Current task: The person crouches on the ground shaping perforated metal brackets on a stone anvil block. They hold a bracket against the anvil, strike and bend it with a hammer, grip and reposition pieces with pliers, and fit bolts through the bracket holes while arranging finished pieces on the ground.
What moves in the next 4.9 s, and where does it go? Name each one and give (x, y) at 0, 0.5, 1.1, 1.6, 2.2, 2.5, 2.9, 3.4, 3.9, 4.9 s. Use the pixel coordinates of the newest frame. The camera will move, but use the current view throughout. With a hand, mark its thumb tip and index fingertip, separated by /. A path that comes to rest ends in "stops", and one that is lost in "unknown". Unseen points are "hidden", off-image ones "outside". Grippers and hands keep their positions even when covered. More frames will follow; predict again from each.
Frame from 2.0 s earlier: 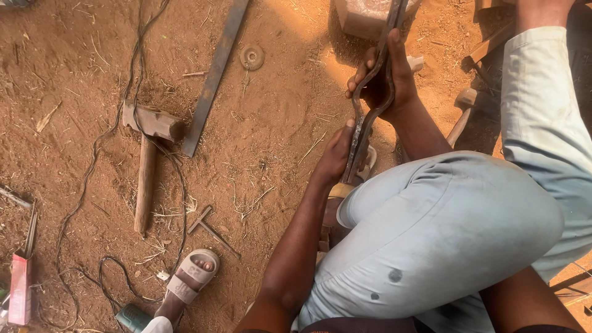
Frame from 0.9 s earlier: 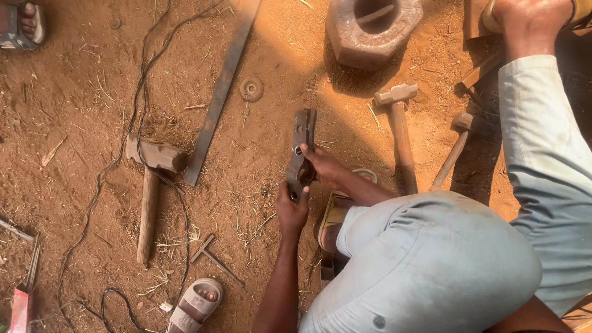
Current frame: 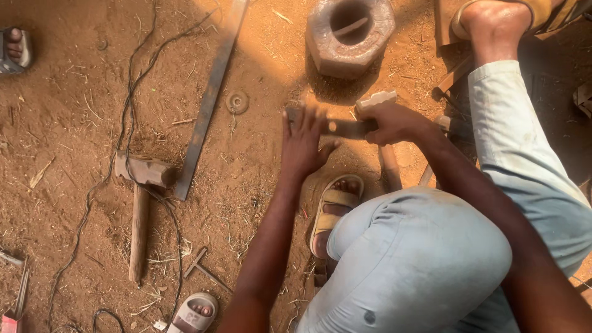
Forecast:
bent perforated metal bracket: (340, 128) (348, 33) (354, 28) (351, 29) (354, 25) (341, 35) (350, 27) (356, 44) (355, 30) (352, 18)
small sledgehammer with wooden handle: (387, 148) (387, 148) (389, 133) (392, 19) outside (364, 17) outside (401, 25) (411, 96) outside
left hand: (336, 141)/(320, 109) (355, 82)/(337, 83) (348, 74)/(355, 88) (345, 69)/(352, 85) (346, 68)/(354, 87) (336, 61)/(346, 78) (344, 68)/(353, 84) (344, 87)/(349, 102) (346, 75)/(353, 91) (347, 66)/(355, 86)
right hand: (369, 137)/(364, 125) (400, 90)/(407, 79) (388, 141)/(381, 155) (395, 66)/(411, 62) outside (370, 46)/(385, 37) outside (391, 61)/(400, 64) (407, 123)/(413, 129) outside

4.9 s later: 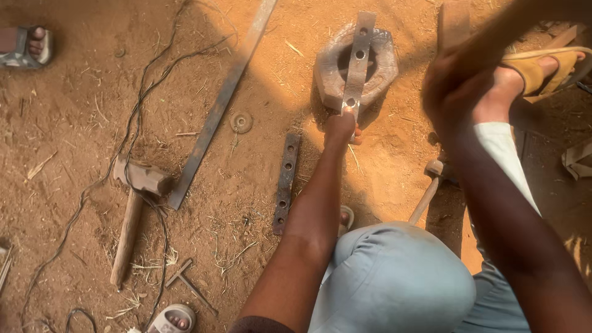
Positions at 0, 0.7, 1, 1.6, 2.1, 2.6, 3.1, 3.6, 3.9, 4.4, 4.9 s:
bent perforated metal bracket: (357, 67) (355, 69) (361, 77) (364, 160) (332, 182) (326, 177) (339, 171) (342, 174) (339, 167) stops
bent perforated metal bracket: (286, 183) (286, 183) (286, 183) (286, 183) (286, 182) (317, 173) (325, 171) (326, 169) (322, 162) stops
small sledgehammer with wooden handle: (490, 39) (403, 164) (403, 167) (386, 186) stops
left hand: (349, 107)/(354, 125) (348, 105)/(362, 109) (356, 113)/(363, 115) (322, 209)/(314, 197) (289, 208)/(281, 207) (321, 189)/(324, 185) (328, 184)/(327, 174) (330, 182)/(332, 174) (328, 177)/(330, 168) (326, 181)/(327, 171) (326, 181)/(326, 169)
right hand: (443, 41)/(455, 35) (398, 181)/(395, 189) (397, 184)/(392, 194) (345, 189)/(354, 184) (330, 207)/(334, 183) (325, 189)/(324, 171) (335, 182)/(337, 163) (352, 179)/(339, 161) (349, 172)/(336, 154) stops

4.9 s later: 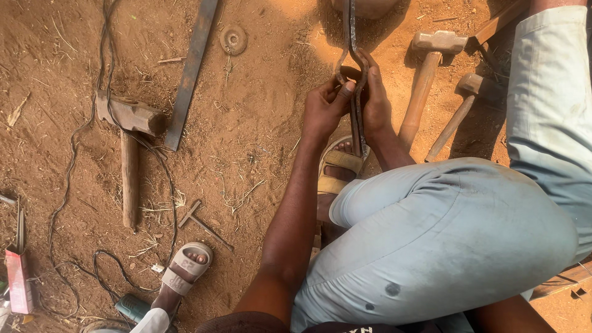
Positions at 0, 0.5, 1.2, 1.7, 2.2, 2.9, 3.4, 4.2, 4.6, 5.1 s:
bent perforated metal bracket: (364, 68) (356, 78) outside hidden hidden hidden hidden hidden hidden hidden
bent perforated metal bracket: (339, 69) (336, 80) outside hidden hidden hidden hidden hidden hidden hidden
small sledgehammer with wooden handle: (425, 83) (425, 83) (433, 87) (433, 90) (432, 79) (424, 88) (420, 91) (424, 92) (435, 97) (434, 96)
long flat steel bar: (191, 69) (191, 69) (191, 69) (191, 69) (191, 69) outside outside outside outside outside
left hand: (351, 85)/(349, 73) (359, 106)/(345, 89) outside unknown
right hand: (378, 69)/(359, 51) (373, 82)/(355, 62) outside (498, 2)/outside (426, 116)/(425, 110) (400, 121)/(400, 117) outside outside outside outside

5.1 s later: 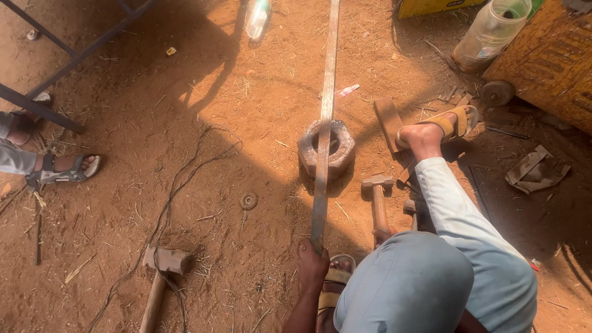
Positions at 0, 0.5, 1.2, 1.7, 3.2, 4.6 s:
small sledgehammer with wooden handle: (378, 205) (376, 202) (376, 206) (374, 198) hidden (355, 121)
long flat steel bar: (327, 116) (319, 122) (317, 132) (314, 126) (311, 196) (316, 176)
left hand: (326, 249)/(311, 244) (316, 246)/(313, 248) (309, 237)/(313, 244) (310, 263)/(298, 258) (312, 321)/(290, 313) outside

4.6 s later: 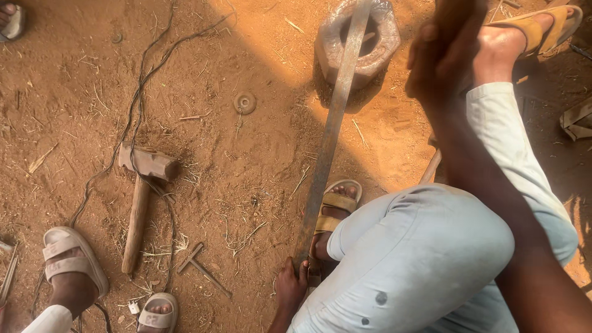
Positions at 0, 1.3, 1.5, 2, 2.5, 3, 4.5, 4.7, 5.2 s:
bent perforated metal bracket: hidden hidden hidden hidden outside outside (405, 134) (410, 136) (397, 141)
bent perforated metal bracket: hidden hidden hidden hidden outside outside (381, 133) (385, 136) (371, 144)
small sledgehammer with wooden handle: (453, 23) (401, 136) (421, 151) stops
long flat steel bar: (342, 88) (360, 35) (363, 24) (308, 94) (332, 140) stops
steel bolt with nut: hidden hidden hidden hidden hidden hidden (387, 109) (389, 112) (372, 118)
right hand: (420, 44)/(447, 17) (469, 44)/(482, 38) (458, 59)/(468, 58) (459, 66)/(472, 63) (467, 70)/(485, 65) (463, 72)/(483, 65) (444, 102)/(478, 79) (382, 161)/(397, 144) (378, 165)/(384, 147)

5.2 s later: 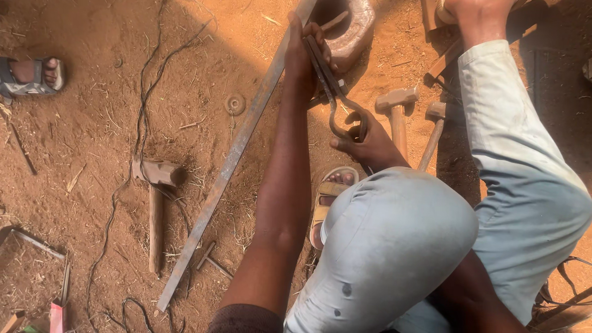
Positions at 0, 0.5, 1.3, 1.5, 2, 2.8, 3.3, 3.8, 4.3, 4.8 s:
bent perforated metal bracket: (361, 113) (366, 98) (362, 102) (361, 102) (340, 109) (332, 136) (340, 148) (348, 145) (340, 148) (338, 148)
bent perforated metal bracket: (333, 120) (336, 104) (331, 108) (330, 108) (313, 120) (312, 150) (323, 161) (328, 155) (321, 159) (325, 160)
steel bolt with nut: (328, 93) (335, 64) (332, 69) (332, 69) (305, 89) (296, 131) (315, 146) (318, 134) (315, 139) (318, 142)
left hand: (292, 13)/(319, 40) (318, 2)/(328, 22) (323, 4)/(333, 24) (322, 9)/(332, 28) (268, 35)/(294, 52) (297, 138)/(294, 129) (314, 148)/(309, 144) (316, 141)/(311, 134) (309, 142)/(308, 143) (312, 143)/(314, 148)
right hand: (339, 141)/(346, 122) (393, 237)/(380, 197) (408, 251)/(383, 213) (407, 248)/(379, 212) (360, 177)/(339, 167) (337, 175)/(327, 159) (329, 176)/(329, 134) (332, 171)/(334, 128) (326, 176)/(326, 132) (339, 143)/(328, 140)

